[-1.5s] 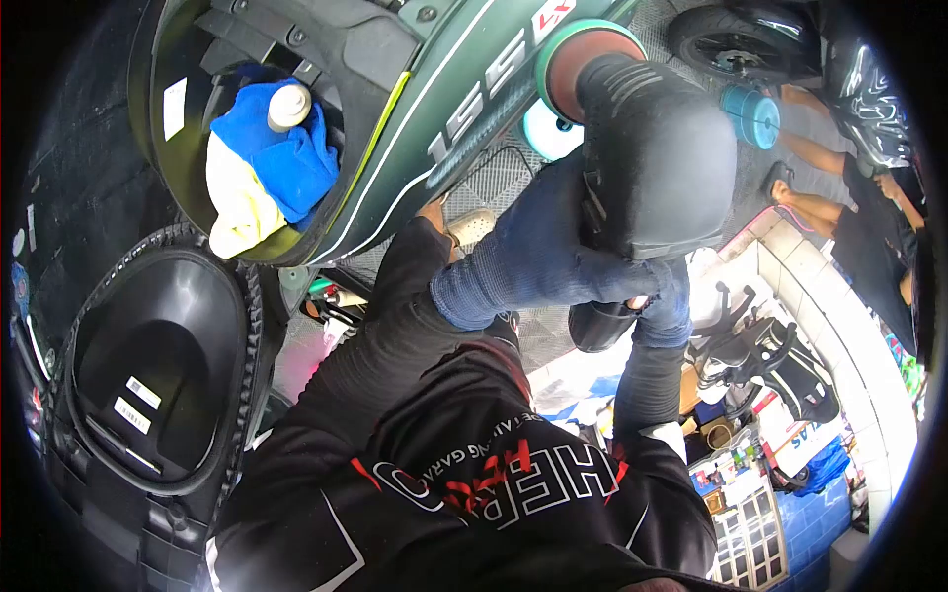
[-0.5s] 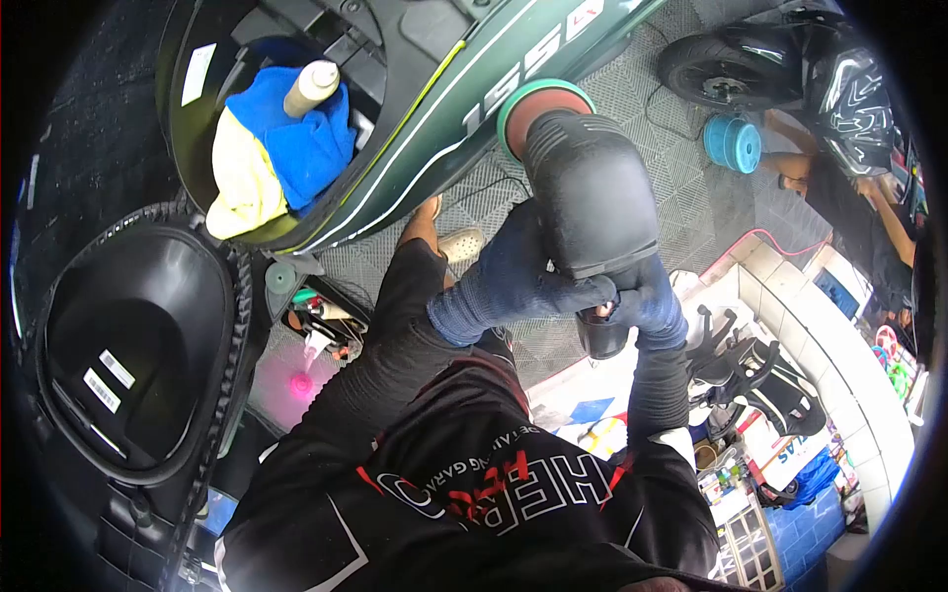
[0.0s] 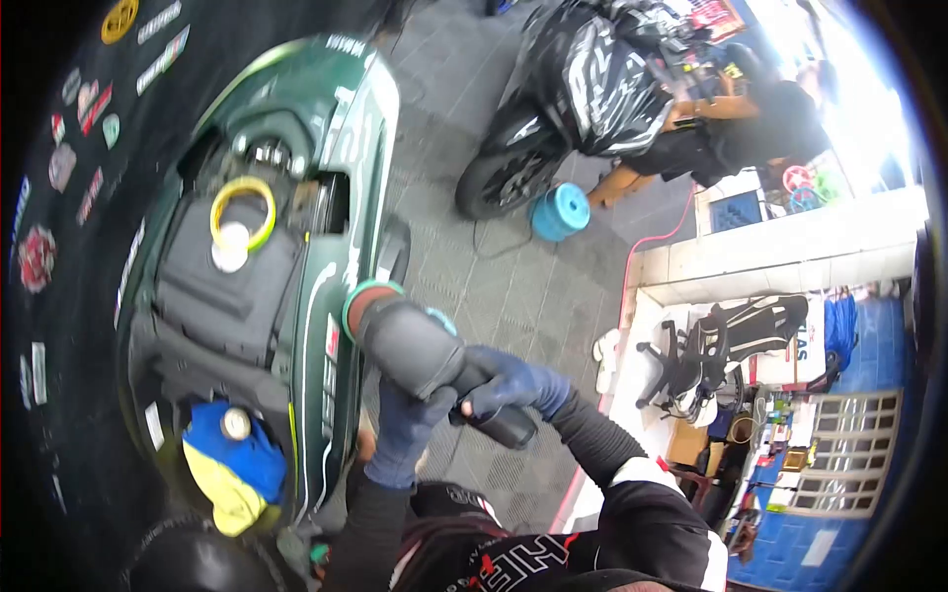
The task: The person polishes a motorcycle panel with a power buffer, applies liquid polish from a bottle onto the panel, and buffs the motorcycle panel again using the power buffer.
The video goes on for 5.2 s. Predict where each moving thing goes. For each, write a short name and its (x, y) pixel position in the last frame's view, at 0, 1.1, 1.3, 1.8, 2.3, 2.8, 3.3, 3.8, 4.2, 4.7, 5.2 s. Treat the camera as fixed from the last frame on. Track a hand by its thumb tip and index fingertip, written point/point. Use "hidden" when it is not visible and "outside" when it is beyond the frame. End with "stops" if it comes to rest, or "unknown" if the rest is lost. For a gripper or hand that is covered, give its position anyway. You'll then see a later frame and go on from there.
black power buffer with green pad: (415, 352) (654, 505) (688, 521) (761, 412) (576, 391) (485, 333) (435, 306) (434, 327) (425, 389) (412, 476) (438, 400)
left hand: (451, 392)/(437, 343) (653, 548)/(637, 494) (689, 569)/(695, 505) (753, 489)/(741, 439) (604, 432)/(555, 377) (534, 329)/(487, 324) (503, 335)/(419, 328) (499, 367)/(411, 364) (464, 440)/(401, 412) (435, 499)/(401, 449) (485, 411)/(432, 390)
right hand: (465, 410)/(428, 374) (672, 522)/(616, 525) (690, 522)/(643, 516) (769, 443)/(721, 415) (697, 433)/(564, 406) (548, 336)/(486, 345) (507, 358)/(451, 324) (509, 363)/(461, 326) (473, 406)/(452, 378) (457, 494)/(408, 472) (482, 410)/(435, 410)

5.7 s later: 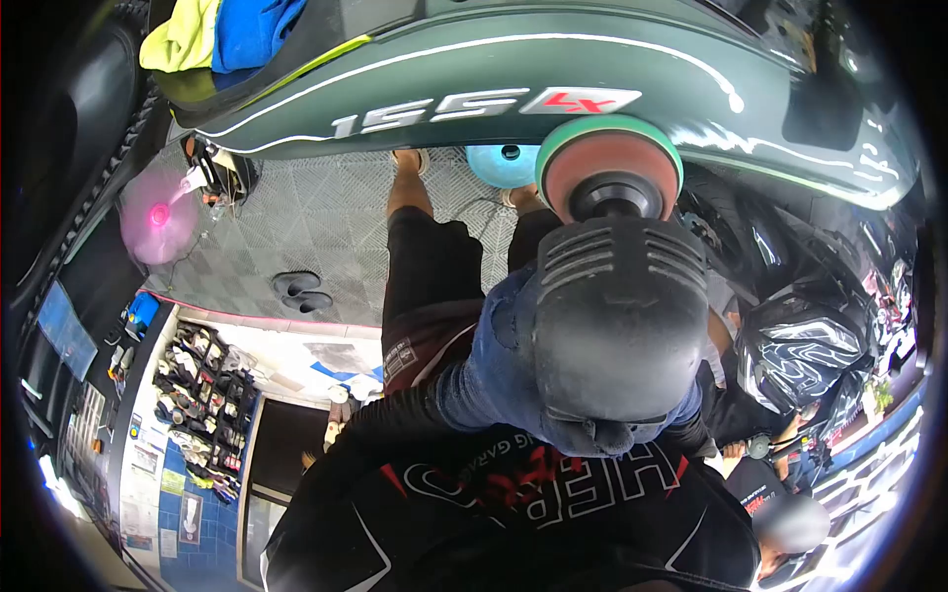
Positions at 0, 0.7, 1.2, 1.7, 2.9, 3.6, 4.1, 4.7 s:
black power buffer with green pad: (618, 299) (335, 283) (379, 293) (592, 292) (287, 268) (500, 283) (700, 283) (483, 273)
left hand: (588, 401)/(519, 293) (345, 355)/(320, 265) (379, 287)/(407, 213) (611, 372)/(652, 290) (309, 279)/(257, 276) (549, 340)/(516, 269) (661, 361)/(673, 261) (441, 287)/(514, 262)
right hand: (582, 370)/(558, 295) (357, 352)/(355, 270) (399, 404)/(395, 273) (617, 399)/(560, 309) (308, 318)/(313, 262) (521, 388)/(491, 289) (649, 389)/(709, 317) (443, 372)/(507, 268)

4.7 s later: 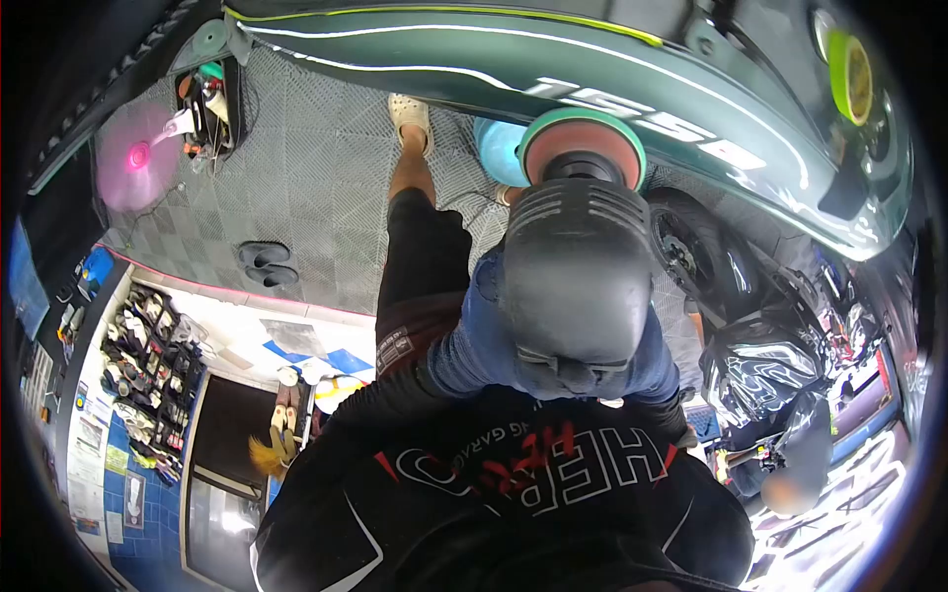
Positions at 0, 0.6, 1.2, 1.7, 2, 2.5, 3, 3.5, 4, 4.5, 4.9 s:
black power buffer with green pad: (578, 260) (391, 226) (647, 281) (697, 291) (565, 256) (416, 229) (551, 261) (747, 297) (646, 261) (450, 219) (428, 217)
left hand: (524, 269)/(574, 256) (461, 289)/(418, 202) (637, 357)/(634, 283) (693, 386)/(680, 282) (646, 305)/(555, 225) (482, 274)/(425, 228) (583, 320)/(538, 250) (739, 414)/(768, 273) (655, 368)/(646, 235) (466, 284)/(419, 203) (432, 320)/(395, 227)
right hand: (561, 350)/(625, 259) (406, 347)/(410, 222) (675, 343)/(623, 262) unknown

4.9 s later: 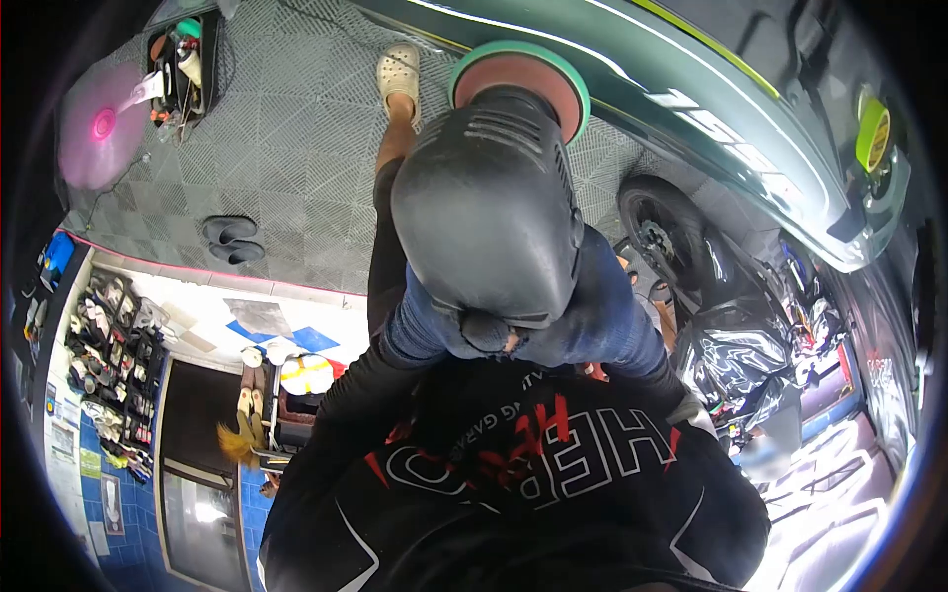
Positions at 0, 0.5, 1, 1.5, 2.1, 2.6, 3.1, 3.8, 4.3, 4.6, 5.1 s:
black power buffer with green pad: (490, 200) (705, 267) (723, 267) (510, 195) (408, 163) (578, 238) (744, 305) (826, 317) (834, 325) (840, 321) (842, 323)
left hand: (487, 314)/(442, 207) (721, 347)/(661, 304) (729, 361)/(727, 257) (541, 293)/(494, 181) (390, 235)/(407, 149) (575, 322)/(563, 191) unknown
right hand: (496, 337)/(489, 209) (687, 374)/(675, 251) (661, 350)/(687, 256) (503, 328)/(498, 200) (390, 283)/(400, 171) (588, 363)/(569, 235) (727, 388)/(728, 292) (801, 323)/(814, 283) (819, 322)/(830, 288) (821, 346)/(837, 307) (821, 359)/(840, 313)

